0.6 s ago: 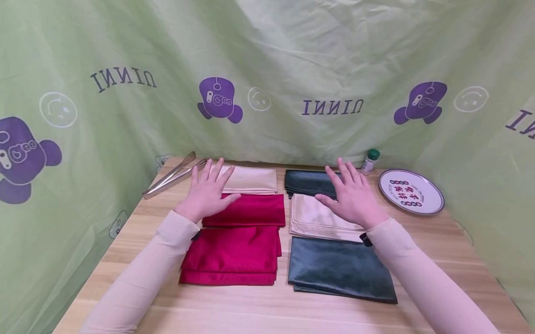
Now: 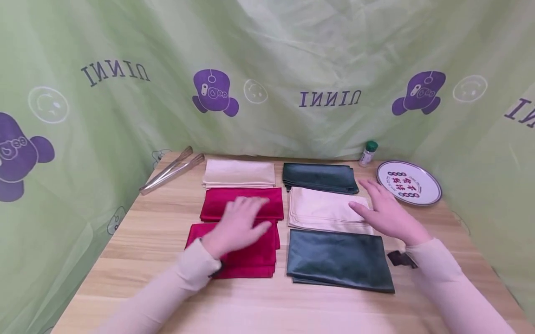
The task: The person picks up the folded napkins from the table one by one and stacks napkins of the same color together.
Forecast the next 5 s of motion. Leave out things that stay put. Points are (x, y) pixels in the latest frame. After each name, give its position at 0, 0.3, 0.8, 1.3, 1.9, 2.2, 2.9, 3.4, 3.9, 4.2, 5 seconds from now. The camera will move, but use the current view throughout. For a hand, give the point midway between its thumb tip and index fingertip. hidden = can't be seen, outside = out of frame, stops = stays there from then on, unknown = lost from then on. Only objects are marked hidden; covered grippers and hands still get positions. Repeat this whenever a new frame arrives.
dark green folded satin napkin: (339, 260) (339, 260) (339, 260) (342, 256) (334, 214) (325, 183) (320, 166) stops
left hand: (269, 211) (298, 240) (305, 252) (310, 242) (296, 201) (289, 175) (290, 162) (286, 170) (296, 196) (301, 203) (302, 201)
right hand: (358, 193) (381, 227) (371, 255) (373, 247) (367, 205) (357, 177) (348, 157) (358, 165) (369, 192) (368, 207) (365, 206)

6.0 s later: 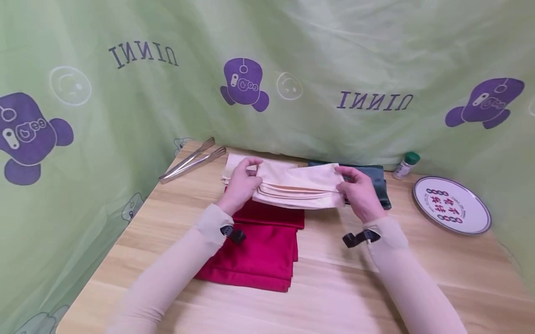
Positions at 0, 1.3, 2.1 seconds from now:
pale pink folded satin napkin: (298, 185) (263, 168) (263, 168)
left hand: (262, 172) (224, 167) (215, 239)
right hand: (339, 178) (302, 181) (294, 246)

